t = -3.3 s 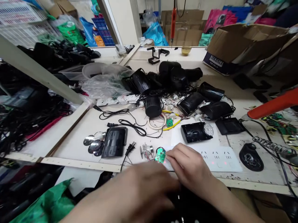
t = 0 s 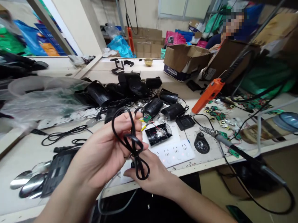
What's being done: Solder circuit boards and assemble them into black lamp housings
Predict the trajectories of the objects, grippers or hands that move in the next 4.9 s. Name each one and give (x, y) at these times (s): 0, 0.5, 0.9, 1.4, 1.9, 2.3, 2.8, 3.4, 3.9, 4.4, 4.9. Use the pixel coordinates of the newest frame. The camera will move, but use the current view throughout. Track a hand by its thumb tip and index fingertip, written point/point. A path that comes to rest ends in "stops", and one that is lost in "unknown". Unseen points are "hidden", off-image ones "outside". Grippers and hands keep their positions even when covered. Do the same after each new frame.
black power cord with plug: (133, 144) (168, 160) (171, 180) (179, 178) (177, 178) (176, 178) (178, 181) (177, 178) (181, 176) (115, 170) (85, 152)
small green wired circuit board: (147, 118) (149, 125) (145, 133) (146, 137) (148, 138) (149, 139) (150, 140) (150, 140) (152, 141) (134, 128) hidden
left hand: (133, 122)/(138, 115) (164, 150)/(159, 152) (155, 177)/(152, 191) (168, 181)/(167, 189) (165, 180)/(164, 187) (165, 179)/(164, 185) (168, 188)/(167, 186) (167, 186)/(168, 185) (168, 187)/(168, 183) (119, 134)/(124, 136) (113, 142)/(113, 136)
right hand: (127, 174)/(124, 161) (183, 146)/(181, 148) (178, 147)/(178, 149) (181, 145)/(180, 148) (177, 150)/(175, 153) (176, 150)/(174, 153) (177, 153)/(174, 148) (177, 151)/(176, 153) (179, 149)/(179, 152) (143, 175)/(147, 176) (150, 176)/(148, 182)

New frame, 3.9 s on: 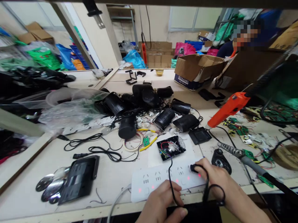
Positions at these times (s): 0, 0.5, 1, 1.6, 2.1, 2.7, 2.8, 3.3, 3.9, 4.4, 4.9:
open black lamp housing with motor: (171, 147) (171, 147) (171, 147) (171, 149) (171, 145) (155, 157) (154, 160) (148, 157) (157, 157) (154, 160) (156, 161)
black power cord with plug: (198, 201) (127, 186) (100, 161) (106, 154) stops
small green wired circuit board: (164, 154) (149, 142) hidden hidden hidden hidden hidden hidden (146, 162) (144, 170) (144, 169)
left hand: (185, 215)/(184, 209) (135, 149)/(138, 149) (127, 155)/(127, 148) (150, 156)/(157, 149) (163, 157)/(166, 138) (158, 166)/(149, 147) (157, 169)/(147, 151) (150, 163)/(140, 146) (153, 170)/(145, 151) (149, 173)/(143, 154) (152, 173)/(143, 156)
right hand: (195, 168)/(195, 171) (157, 198)/(162, 198) (164, 199)/(162, 205) (170, 165)/(165, 166) (171, 153)/(169, 158) (168, 156)/(163, 161) (166, 159)/(160, 160) (158, 161)/(149, 159) (170, 149)/(168, 153) (162, 152)/(162, 155) (164, 154)/(164, 158)

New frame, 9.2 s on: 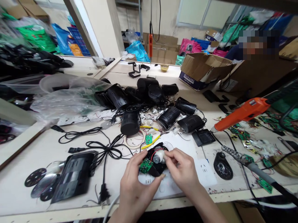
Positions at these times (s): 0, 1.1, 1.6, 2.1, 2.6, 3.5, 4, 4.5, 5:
small green wired circuit board: (146, 165) (154, 166) (153, 168) (151, 170) (152, 171) (155, 168) (155, 166) (152, 174) (154, 171)
left hand: (158, 170)/(145, 153) (166, 172)/(159, 145) (164, 172)/(160, 147) (163, 172)/(157, 149) (162, 172)/(158, 149) (163, 171)/(153, 147) (165, 170)/(155, 147) (161, 176)/(158, 152) (162, 172)/(158, 145)
right hand: (167, 155)/(164, 159) (171, 156)/(165, 152) (171, 155)/(165, 154) (171, 156)/(162, 155) (174, 160)/(162, 155) (172, 157)/(168, 153) (173, 154)/(166, 152) (170, 159)/(164, 159) (172, 158)/(166, 158)

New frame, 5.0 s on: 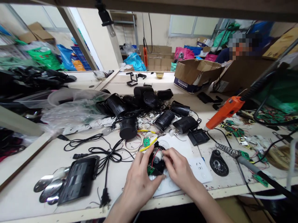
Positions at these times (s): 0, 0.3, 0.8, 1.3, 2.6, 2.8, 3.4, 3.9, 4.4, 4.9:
open black lamp housing with motor: (157, 161) (168, 147) (169, 146) (170, 146) (168, 144) (169, 145) (169, 145) (170, 144) (170, 144) (147, 126)
black power cord with plug: (110, 155) (110, 155) (104, 156) (108, 155) (120, 157) (120, 156) (121, 156) (121, 156) (121, 156) (133, 159)
small green wired circuit board: (150, 170) (161, 156) (158, 156) hidden (161, 150) (163, 151) (164, 152) (165, 153) (169, 152) (150, 135)
left hand: (159, 171)/(154, 145) (166, 161)/(163, 138) (127, 156)/(137, 152) (133, 152)/(138, 155) (158, 162)/(158, 164) (156, 151)/(156, 149) (157, 150)/(162, 139) (161, 151)/(165, 139) (170, 147)/(166, 147) (148, 130)/(147, 129)
right hand: (167, 157)/(162, 157) (176, 145)/(170, 144) (178, 150)/(171, 143) (153, 159)/(151, 164) (168, 149)/(165, 151) (170, 149)/(166, 152) (172, 152)/(167, 154) (172, 155)/(167, 156) (177, 153)/(167, 150) (138, 165)/(133, 152)

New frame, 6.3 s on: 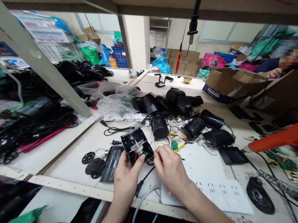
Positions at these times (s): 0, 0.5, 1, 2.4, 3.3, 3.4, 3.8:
open black lamp housing with motor: (137, 146) (141, 147) (145, 143) (151, 143) (161, 149) (161, 149) (163, 152)
black power cord with plug: (150, 164) (155, 164) (154, 164) (154, 170) (144, 149) stops
left hand: (144, 152)/(137, 145) (149, 153)/(139, 147) (152, 149)/(146, 143) (157, 149)/(154, 146) (165, 167)/(164, 151) (165, 168)/(164, 150) (169, 169)/(166, 152)
right hand: (157, 152)/(154, 158) (159, 152)/(156, 156) (163, 157)/(155, 154) (164, 158)/(159, 155) (158, 158)/(152, 159) (159, 158)/(157, 162) (165, 156)/(161, 159)

